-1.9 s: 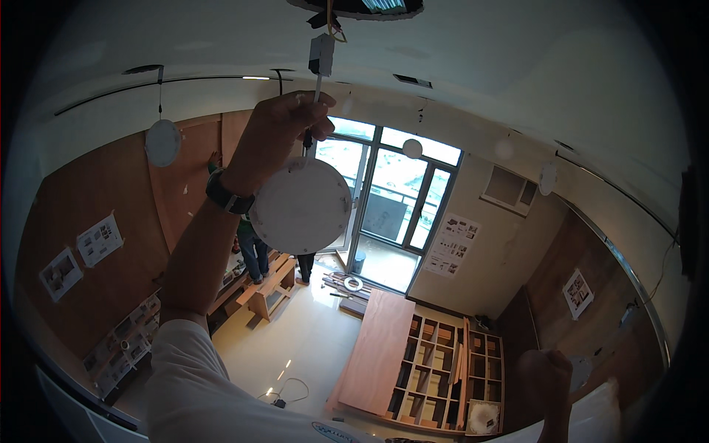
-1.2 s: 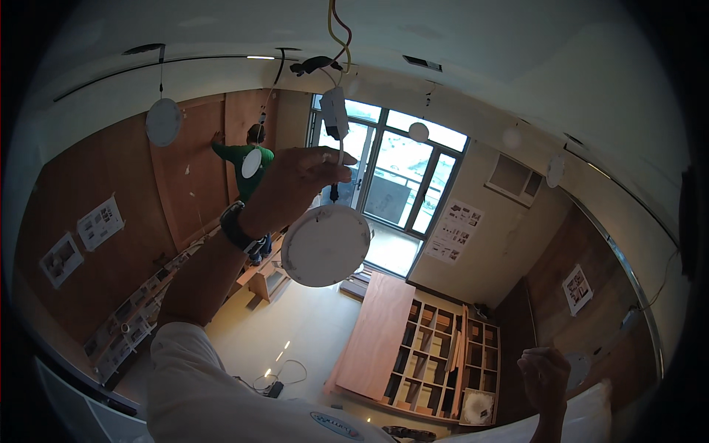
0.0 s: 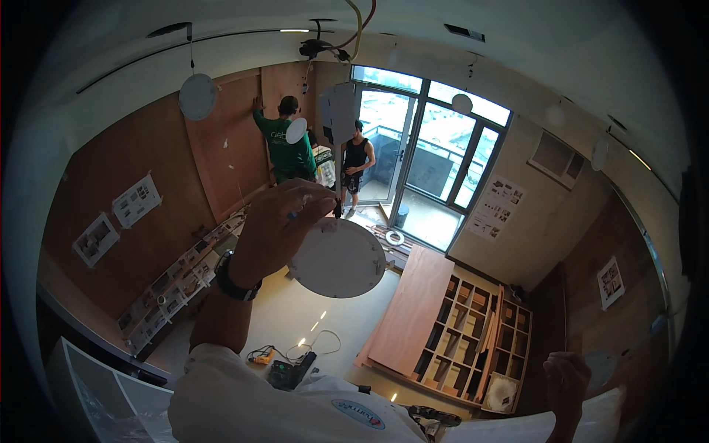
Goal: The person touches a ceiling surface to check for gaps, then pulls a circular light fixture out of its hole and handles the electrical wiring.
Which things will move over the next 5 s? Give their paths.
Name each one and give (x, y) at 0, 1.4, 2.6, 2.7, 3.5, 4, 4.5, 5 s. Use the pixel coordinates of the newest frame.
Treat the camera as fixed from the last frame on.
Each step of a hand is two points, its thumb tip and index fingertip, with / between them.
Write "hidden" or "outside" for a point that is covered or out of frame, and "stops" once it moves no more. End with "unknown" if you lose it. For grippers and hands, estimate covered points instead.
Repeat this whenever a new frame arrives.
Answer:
round white light fixture with driver box: (338, 258) (332, 263) (319, 260) (320, 260) (331, 249) (327, 251) (338, 239) (324, 245)
red and yellow wires with taped ends: (359, 29) (359, 29) (379, 26) (381, 25) (388, 22) stops
left hand: (329, 204)/(331, 191) (322, 187)/(309, 164) (336, 31)/(335, 43) (337, 31)/(337, 43) (321, 28)/(337, 43) (313, 62)/(334, 68) (329, 74)/(332, 77) (327, 78)/(331, 79)
right hand: (549, 365)/(553, 362) (556, 363)/(555, 360) (362, 51)/(370, 62) (363, 51)/(371, 60) (374, 52)/(376, 56) (371, 54)/(374, 53) (376, 51)/(387, 51) (361, 45)/(373, 46)

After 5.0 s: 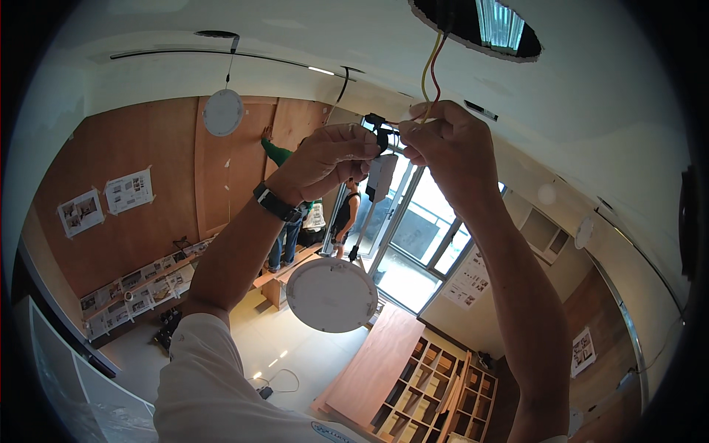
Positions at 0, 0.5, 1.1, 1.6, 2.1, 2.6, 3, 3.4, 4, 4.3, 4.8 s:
round white light fixture with driver box: (332, 295) (333, 301) (333, 305) (339, 306) (338, 303) (342, 295) (345, 297) (349, 299) (343, 299) (343, 302) (340, 296)
red and yellow wires with taped ends: (432, 102) (437, 102) (441, 104) (443, 105) (446, 106) (443, 107) (445, 105) (447, 106) (450, 106) (445, 105) (443, 106)
left hand: (367, 143)/(370, 145) (376, 137)/(381, 127) (370, 129)/(391, 138) (389, 119)/(411, 114) (368, 121)/(389, 110) (376, 129)/(372, 109) (387, 146)/(393, 125) (393, 151)/(392, 133) (395, 147)/(365, 144) (389, 140)/(370, 146) (384, 143)/(403, 128)
right hand: (408, 124)/(414, 125) (407, 125)/(408, 127) (412, 129)/(415, 131) (415, 130)/(418, 132) (420, 130)/(424, 131) (420, 126)/(428, 130) (426, 128)/(432, 130) (423, 126)/(431, 128) stops

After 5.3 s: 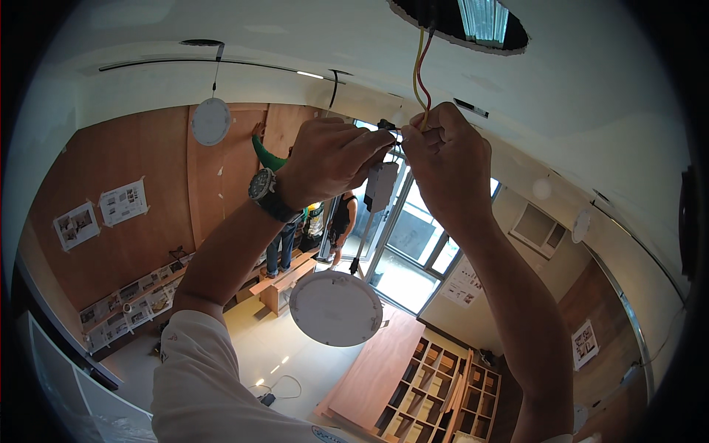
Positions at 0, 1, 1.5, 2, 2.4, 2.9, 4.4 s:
red and yellow wires with taped ends: (427, 105) (429, 100) (431, 102) (433, 102) (432, 102) (430, 101) (413, 114)
left hand: (383, 155)/(391, 135) (372, 102)/(378, 93) (389, 130)/(386, 120) (389, 140)/(389, 122) (393, 137)/(385, 121) (386, 130)/(398, 118) (360, 140)/(376, 106)
right hand: (410, 129)/(418, 129) (411, 129)/(419, 130) (413, 132)/(418, 132) (413, 133)/(419, 132) (410, 133)/(417, 131) (409, 136)/(418, 134) (434, 185)/(442, 164)

